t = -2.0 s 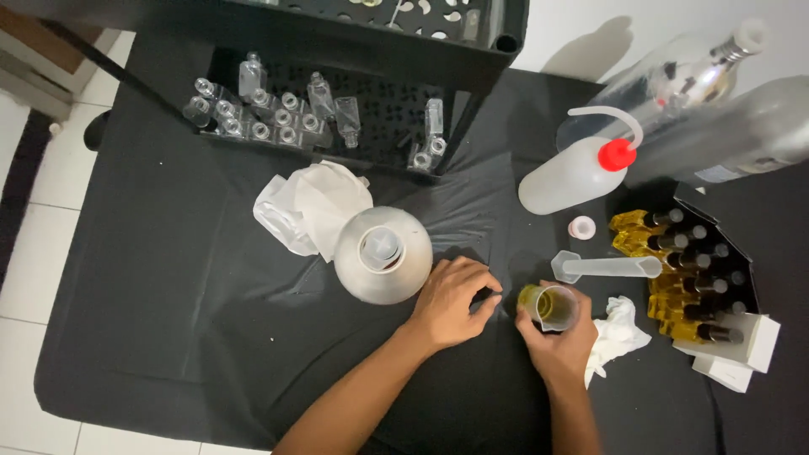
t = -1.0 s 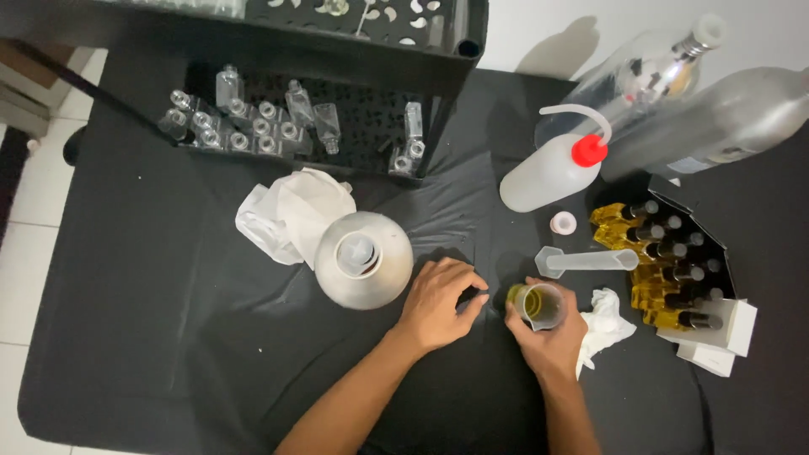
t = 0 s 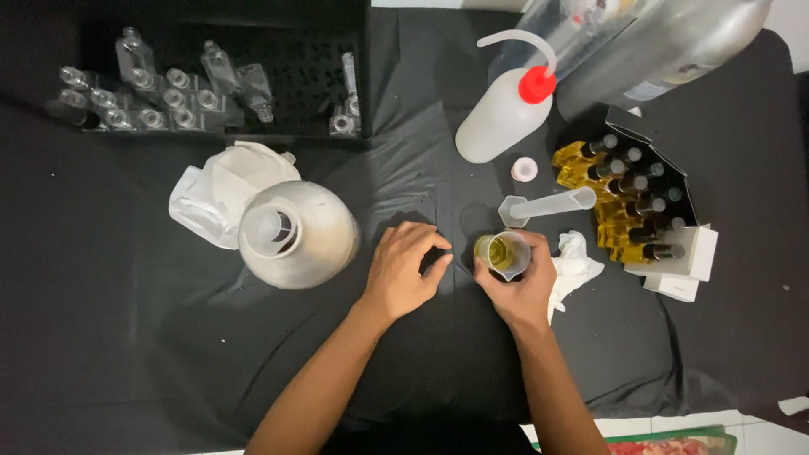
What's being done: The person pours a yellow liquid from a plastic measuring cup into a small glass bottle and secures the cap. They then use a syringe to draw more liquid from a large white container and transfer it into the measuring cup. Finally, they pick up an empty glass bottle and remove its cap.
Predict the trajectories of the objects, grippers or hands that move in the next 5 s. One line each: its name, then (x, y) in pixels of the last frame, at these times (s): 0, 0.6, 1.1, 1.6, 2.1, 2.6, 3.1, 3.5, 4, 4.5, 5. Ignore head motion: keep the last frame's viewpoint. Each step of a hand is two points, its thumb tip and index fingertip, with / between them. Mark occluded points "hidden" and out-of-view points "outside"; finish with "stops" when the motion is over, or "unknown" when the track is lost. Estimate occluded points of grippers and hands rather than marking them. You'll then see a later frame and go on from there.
clear plastic measuring cup: (503, 253) (502, 265) (501, 276) (473, 277) (502, 273) (496, 271) stops
small clear glass bottle: (91, 120) (91, 120) (91, 120) (91, 120) (91, 120) (91, 120) (91, 120) (119, 178) (161, 267) (374, 370) (446, 350)
black spray cap with dip tube: (69, 109) (69, 109) (69, 109) (69, 109) (69, 109) (69, 109) (69, 109) (68, 114) (82, 282) (338, 348) (412, 352)
left hand: (446, 258)/(446, 249) (456, 275)/(458, 259) (460, 315)/(458, 284) (473, 297)/(472, 255) (478, 292)/(493, 248) (436, 347)/(432, 320) (133, 191)/(115, 189) (86, 120)/(54, 123) (76, 282)/(55, 279) (347, 361)/(354, 344) (422, 356)/(421, 343)
right hand: (476, 255)/(511, 236) (472, 265)/(503, 244) (479, 298)/(514, 249) (465, 325)/(510, 250) (480, 285)/(524, 244) (469, 296)/(527, 259) (377, 319)/(389, 295) (389, 309)/(397, 289) (393, 318)/(398, 301) (379, 374)/(365, 369) (453, 341)/(435, 356)

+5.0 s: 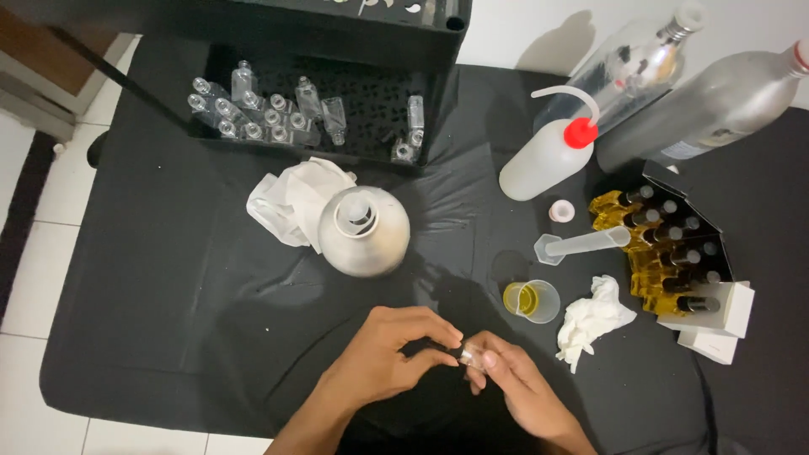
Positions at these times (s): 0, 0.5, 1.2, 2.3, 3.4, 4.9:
small clear glass bottle: (478, 361) (496, 342) (499, 337) (485, 225) (504, 228) (504, 228)
black spray cap with dip tube: (449, 353) (457, 326) (463, 313) (439, 333) (471, 354) (618, 254)
left hand: (458, 357)/(459, 344) (478, 342)/(478, 302) (479, 324)/(481, 299) (459, 341)/(441, 336) (486, 365)/(480, 345) (485, 334)/(457, 266)
right hand: (486, 352)/(465, 368) (493, 354)/(482, 330) (492, 353)/(491, 326) (505, 235)/(491, 219) (496, 359)/(511, 382) (572, 296)/(564, 301)

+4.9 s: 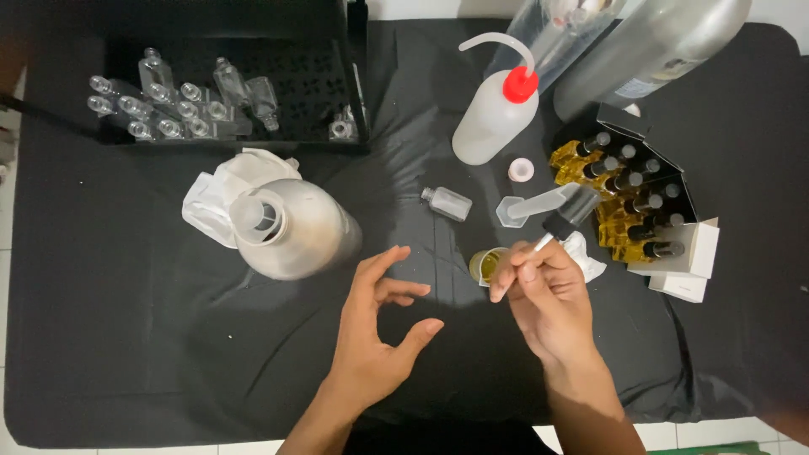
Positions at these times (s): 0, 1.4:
black spray cap with dip tube: (568, 216) (436, 299)
left hand: (438, 319)/(402, 251) (442, 305)/(435, 282)
right hand: (525, 267)/(517, 273) (445, 328)/(445, 322)

